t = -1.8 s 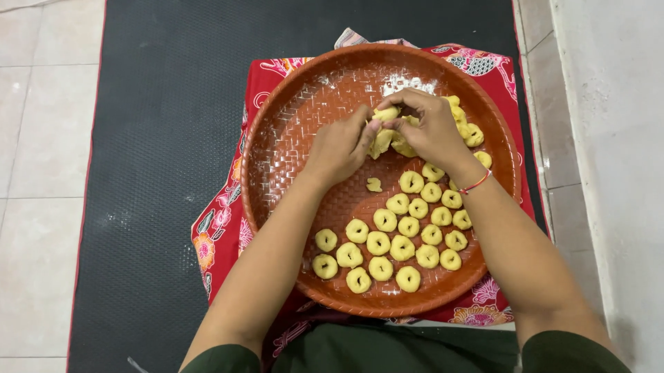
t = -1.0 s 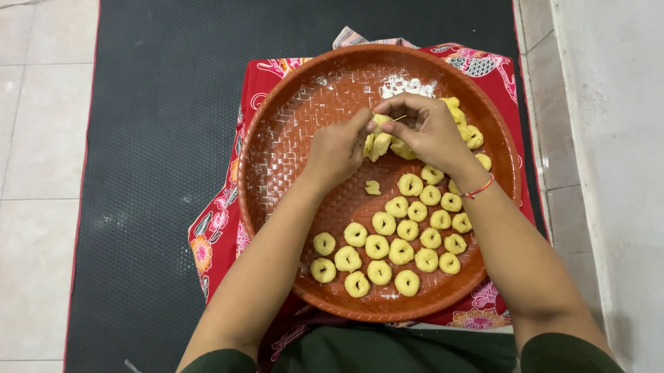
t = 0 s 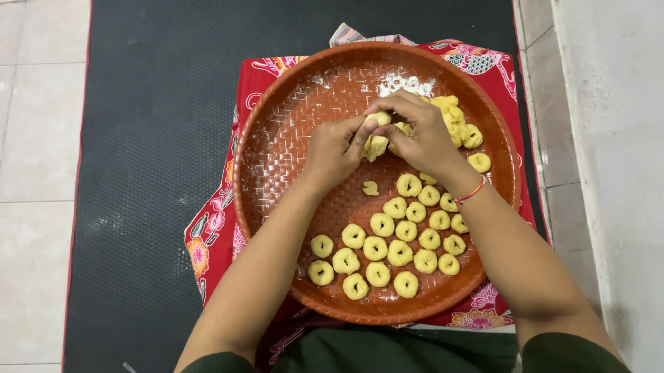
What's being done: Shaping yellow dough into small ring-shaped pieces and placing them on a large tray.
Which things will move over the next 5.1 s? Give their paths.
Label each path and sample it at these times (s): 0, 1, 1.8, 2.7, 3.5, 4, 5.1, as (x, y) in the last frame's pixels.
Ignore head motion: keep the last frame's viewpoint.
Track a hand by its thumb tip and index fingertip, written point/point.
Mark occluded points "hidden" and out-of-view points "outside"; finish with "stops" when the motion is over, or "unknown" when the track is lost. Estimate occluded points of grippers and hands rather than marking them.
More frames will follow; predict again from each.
yellow dough piece (ring): (379, 120) (379, 123) (376, 125) (373, 150) (367, 176) (367, 160) (389, 167)
left hand: (372, 125)/(364, 142) (370, 128)/(372, 124) (377, 132)/(368, 135) (366, 136)/(376, 153) (350, 175)/(381, 174) (357, 148)/(378, 175) (378, 160)/(385, 186)
right hand: (370, 129)/(368, 111) (373, 132)/(371, 109) (381, 117)/(385, 118) (381, 143)/(380, 134) (426, 94)/(425, 90) (370, 163)/(369, 144) (397, 180)/(397, 157)

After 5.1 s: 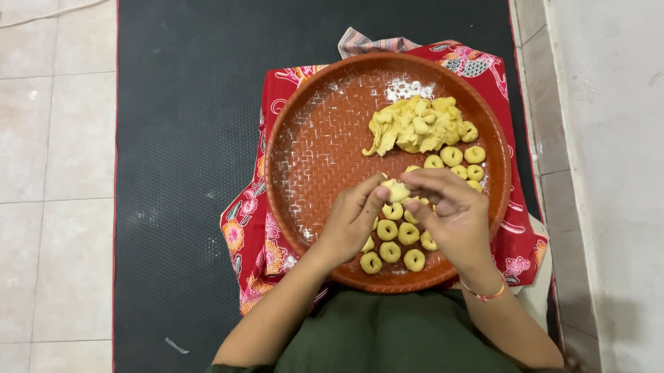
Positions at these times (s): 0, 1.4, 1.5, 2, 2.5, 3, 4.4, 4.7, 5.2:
yellow dough piece (ring): (394, 191) (391, 199) (392, 201) (395, 206) (392, 205) (394, 200) (397, 188) (397, 187) (394, 202)
left hand: (386, 187)/(391, 205) (376, 189)/(386, 209) (377, 193)/(386, 209) (376, 205)/(393, 197) (377, 193)/(384, 205) (366, 189)/(401, 201) (395, 195)/(390, 192) (400, 193)/(393, 170) (386, 191)/(386, 189)
right hand: (401, 201)/(401, 183) (384, 215)/(388, 179) (382, 217)/(387, 181) (391, 217)/(388, 182) (378, 220)/(387, 184) (389, 196)/(386, 184) (402, 191)/(401, 175) (398, 189)/(401, 175) (397, 200)/(399, 187)

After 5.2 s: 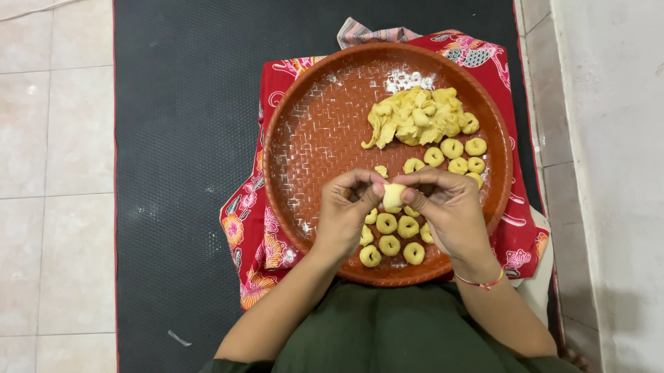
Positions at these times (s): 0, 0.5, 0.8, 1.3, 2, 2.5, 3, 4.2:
yellow dough piece (ring): (393, 195) (400, 190) (394, 188) (392, 187) (405, 184) (391, 195) (396, 191) (392, 185)
left hand: (386, 184)/(386, 182) (400, 196)/(392, 173) (389, 192)/(386, 182) (382, 187)/(385, 185) (387, 188)/(389, 178) (384, 184)/(385, 179) (392, 197)/(388, 180) (380, 183)/(378, 169)
right hand: (397, 193)/(399, 180) (409, 185)/(411, 177) (409, 183)/(404, 178) (393, 194)/(400, 189) (387, 192)/(402, 169) (374, 214)/(395, 168) (383, 205)/(399, 173) (389, 192)/(395, 171)

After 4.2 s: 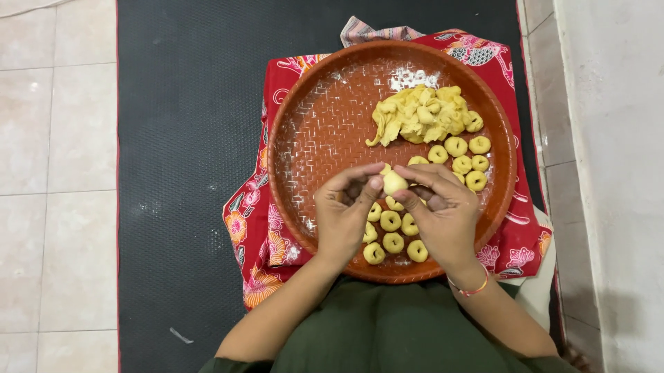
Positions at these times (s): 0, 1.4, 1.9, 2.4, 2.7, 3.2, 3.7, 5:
yellow dough piece (ring): (394, 183) (393, 184) (394, 190) (399, 189) (398, 189) (398, 189) (401, 189) (397, 200)
left hand: (382, 181)/(380, 168) (394, 192)/(389, 173) (396, 195)/(378, 183) (398, 194)/(359, 174) (402, 192)/(365, 175) (390, 192)/(366, 171) (399, 199)/(374, 172) (389, 184)/(392, 167)
right hand: (392, 190)/(398, 169) (393, 192)/(398, 171) (394, 199)/(398, 181) (405, 194)/(433, 183) (405, 195)/(438, 183) (406, 191)/(439, 177) (410, 188)/(434, 171) (401, 191)/(396, 178)

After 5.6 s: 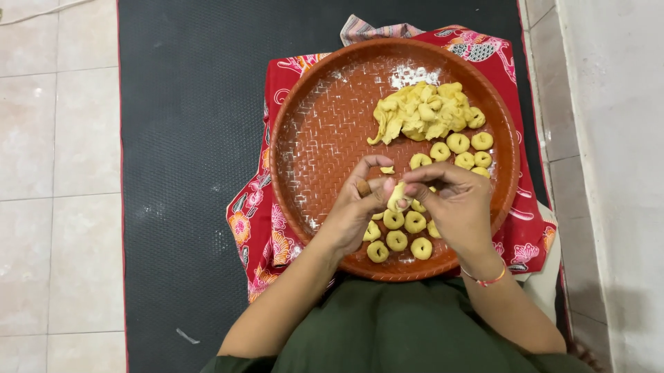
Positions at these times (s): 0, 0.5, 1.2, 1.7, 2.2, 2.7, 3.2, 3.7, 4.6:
yellow dough piece (ring): (396, 197) (396, 200) (392, 193) (390, 195) (386, 188) (386, 193) (392, 192) (396, 193) (378, 189)
left hand: (394, 180)/(392, 159) (383, 173)/(384, 153) (388, 185)/(368, 157) (390, 186)/(380, 157) (378, 177)/(381, 156) (377, 179)/(389, 158) (384, 184)/(384, 163) (362, 176)/(372, 172) (372, 212)/(368, 185)
right hand: (400, 187)/(404, 175) (397, 195)/(394, 184) (401, 189)/(402, 175) (399, 186)/(396, 180) (400, 178)/(393, 175) (396, 182)/(392, 179) (396, 188)/(393, 183) (392, 195)/(393, 185) (387, 183)/(380, 177)

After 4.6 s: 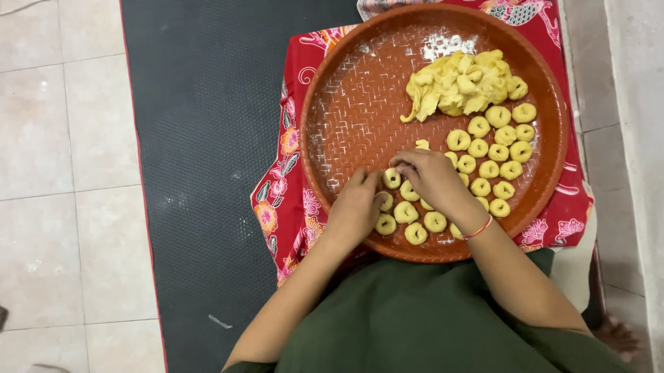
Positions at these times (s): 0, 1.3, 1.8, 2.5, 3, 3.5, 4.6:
ragged yellow dough lump: hidden (438, 65) (427, 77) (423, 95) (503, 136) hidden hidden
left hand: (384, 201)/(380, 173) (391, 181)/(384, 153) (421, 93)/(425, 35) (426, 82)/(422, 42) (420, 111)/(392, 54) (378, 189)/(381, 168) (372, 203)/(380, 195)
right hand: (399, 171)/(392, 164) (446, 71)/(443, 71) (422, 89)/(426, 78) (428, 104)/(420, 97) (523, 110)/(505, 125) (497, 137)/(488, 180) (484, 156)/(477, 197)

